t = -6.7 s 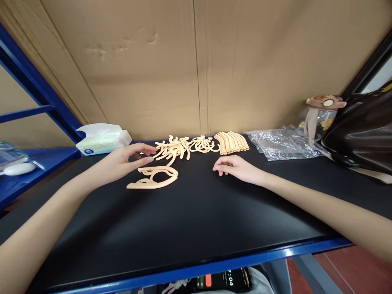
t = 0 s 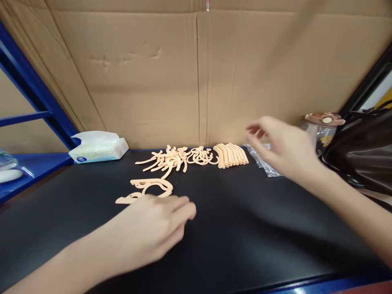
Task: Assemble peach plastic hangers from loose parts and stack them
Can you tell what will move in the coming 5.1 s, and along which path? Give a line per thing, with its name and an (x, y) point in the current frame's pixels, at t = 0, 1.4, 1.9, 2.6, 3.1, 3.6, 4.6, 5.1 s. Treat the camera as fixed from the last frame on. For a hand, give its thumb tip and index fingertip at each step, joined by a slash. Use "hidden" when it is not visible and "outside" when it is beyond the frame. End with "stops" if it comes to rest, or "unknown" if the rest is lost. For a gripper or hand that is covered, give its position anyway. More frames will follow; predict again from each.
peach hanger arm: hidden (218, 183) (218, 186) (219, 187) (219, 185) (220, 185) (208, 181) (208, 181)
peach hanger arm: hidden (219, 179) (219, 183) (221, 183) (220, 182) (222, 182) (209, 177) (209, 177)
small curved peach hanger clip: hidden hidden hidden hidden hidden (162, 146) (192, 199) (195, 195)
small curved peach hanger clip: hidden hidden hidden hidden hidden hidden (218, 202) (202, 208)
left hand: (181, 210)/(185, 216) (158, 166)/(156, 169) (171, 163)/(166, 154) (162, 153)/(171, 152) (158, 150)/(169, 152) (160, 151)/(169, 148) (189, 184)/(208, 180) (207, 203)/(214, 186)
right hand: (244, 139)/(243, 137) (224, 187)/(218, 177) (216, 192)/(217, 180) (218, 190)/(219, 185) (218, 189)/(219, 184) (217, 185)/(219, 182) (227, 179)/(225, 178) (212, 194)/(210, 191)

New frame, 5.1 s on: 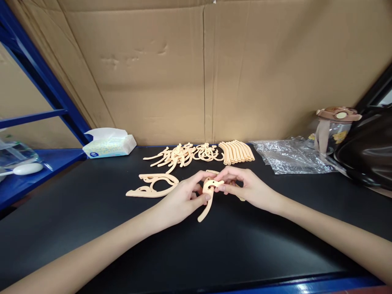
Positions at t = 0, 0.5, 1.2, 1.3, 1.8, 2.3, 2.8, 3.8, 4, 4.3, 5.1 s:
small curved peach hanger clip: (202, 188) (204, 185) (202, 193) (202, 193) (199, 196) stops
small curved peach hanger clip: (209, 200) (207, 193) (207, 195) (207, 195) (204, 199) (200, 201) stops
peach hanger hook: hidden hidden hidden hidden hidden hidden (210, 153) (231, 182) (232, 203) (212, 181) (227, 158)
left hand: (214, 196)/(220, 180) (213, 191)/(218, 175) (209, 196)/(211, 189) (209, 196)/(210, 188) (208, 190)/(204, 188) (199, 157)/(211, 154) (204, 156)/(207, 156) (218, 188)/(221, 187) (216, 202)/(218, 200) (204, 181)/(210, 176) (206, 178)/(203, 176)
right hand: (219, 187)/(216, 184) (219, 184)/(215, 180) (216, 193)/(214, 188) (215, 193)/(215, 190) (216, 194)/(216, 192) (220, 188)/(218, 187) (222, 185)/(220, 186) (235, 168)/(225, 149) (225, 184)/(216, 176) (224, 181)/(225, 181) (226, 170)/(229, 173)

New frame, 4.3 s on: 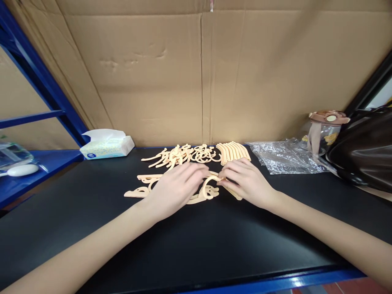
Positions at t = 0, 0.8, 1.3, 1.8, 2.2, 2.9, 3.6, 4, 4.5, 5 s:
peach hanger arm: (230, 189) (230, 189) (222, 177) (184, 195) (194, 185) (206, 192) (209, 198) (210, 197) (209, 195) (207, 194)
peach hanger hook: (209, 180) (224, 159) (234, 151) (231, 163) (230, 161) (224, 169) (221, 171) (224, 171) stops
left hand: (201, 181)/(207, 176) (204, 178)/(201, 177) (203, 169)/(202, 168) (194, 158)/(202, 166) (203, 185)/(203, 182) (213, 199)/(208, 194) (215, 203)/(212, 198) (216, 201)/(210, 198) (214, 199)/(209, 198) (213, 196)/(212, 187)
right hand: (220, 181)/(221, 181) (223, 170)/(226, 173) (226, 163)/(230, 166) (227, 162)/(225, 172) (226, 167)/(221, 172) (222, 177)/(216, 165) (221, 182)/(215, 163) (221, 179)/(219, 162) (221, 179)/(220, 163) (218, 178)/(220, 164)

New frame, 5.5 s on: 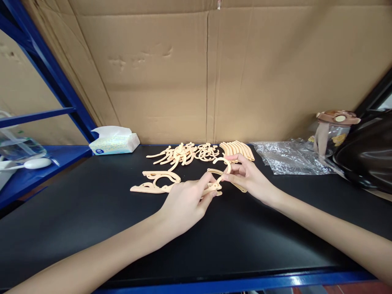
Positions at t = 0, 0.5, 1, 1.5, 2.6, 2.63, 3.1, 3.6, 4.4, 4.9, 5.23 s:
peach hanger arm: (207, 190) (206, 188) (199, 193) (200, 202) (182, 201) (181, 201) (181, 201) (181, 202) (184, 199) (189, 197) (189, 198)
peach hanger arm: (230, 179) (230, 179) (230, 179) (230, 179) (226, 176) (226, 176) (223, 180) (223, 183) (219, 189) stops
peach hanger hook: (227, 167) (228, 168) (225, 169) (225, 169) (201, 163) (200, 163) (198, 161) (206, 163) (208, 164) (210, 165) (211, 167)
left hand: (214, 191)/(213, 189) (211, 188)/(214, 188) (216, 190)/(214, 195) (219, 190)/(216, 198) (204, 174)/(204, 172) (204, 174)/(204, 172) (206, 172)/(204, 175) (208, 176)/(213, 174) (209, 176)/(214, 178) (210, 178)/(214, 182) (209, 180)/(215, 186)
right hand: (222, 175)/(225, 162) (222, 174)/(225, 161) (221, 179)/(223, 165) (221, 180)/(220, 164) (231, 172)/(224, 173) (231, 171)/(224, 173) (222, 184)/(221, 182) (222, 187)/(218, 181) (221, 192)/(216, 187) (220, 194)/(217, 191) (220, 193)/(223, 197)

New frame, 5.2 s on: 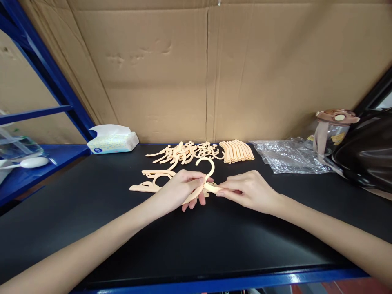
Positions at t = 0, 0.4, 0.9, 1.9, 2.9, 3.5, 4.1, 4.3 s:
peach hanger arm: (189, 197) (177, 194) (177, 193) (229, 167) (222, 171) (234, 164) (240, 156) (238, 156)
peach hanger arm: (219, 190) (225, 187) (220, 165) (223, 188) (225, 187) (227, 184) (229, 179) (227, 180)
small curved peach hanger clip: hidden hidden hidden (197, 192) (201, 190) (203, 188) (204, 179) (200, 178)
peach hanger hook: (211, 166) (212, 166) (213, 165) (224, 171) hidden (231, 167) (233, 160) (231, 161)
left hand: (209, 179)/(215, 185) (212, 186)/(205, 193) (211, 186)/(206, 190) (201, 175)/(205, 174) (207, 193)/(212, 185) (209, 191)/(211, 191) (204, 182)/(208, 183) (200, 175)/(204, 179)
right hand: (220, 192)/(223, 196) (220, 191)/(223, 188) (222, 185)/(215, 172) (237, 173)/(232, 169) (223, 193)/(219, 185) (225, 185)/(226, 187) (226, 181)/(227, 181) (225, 183)/(227, 183)

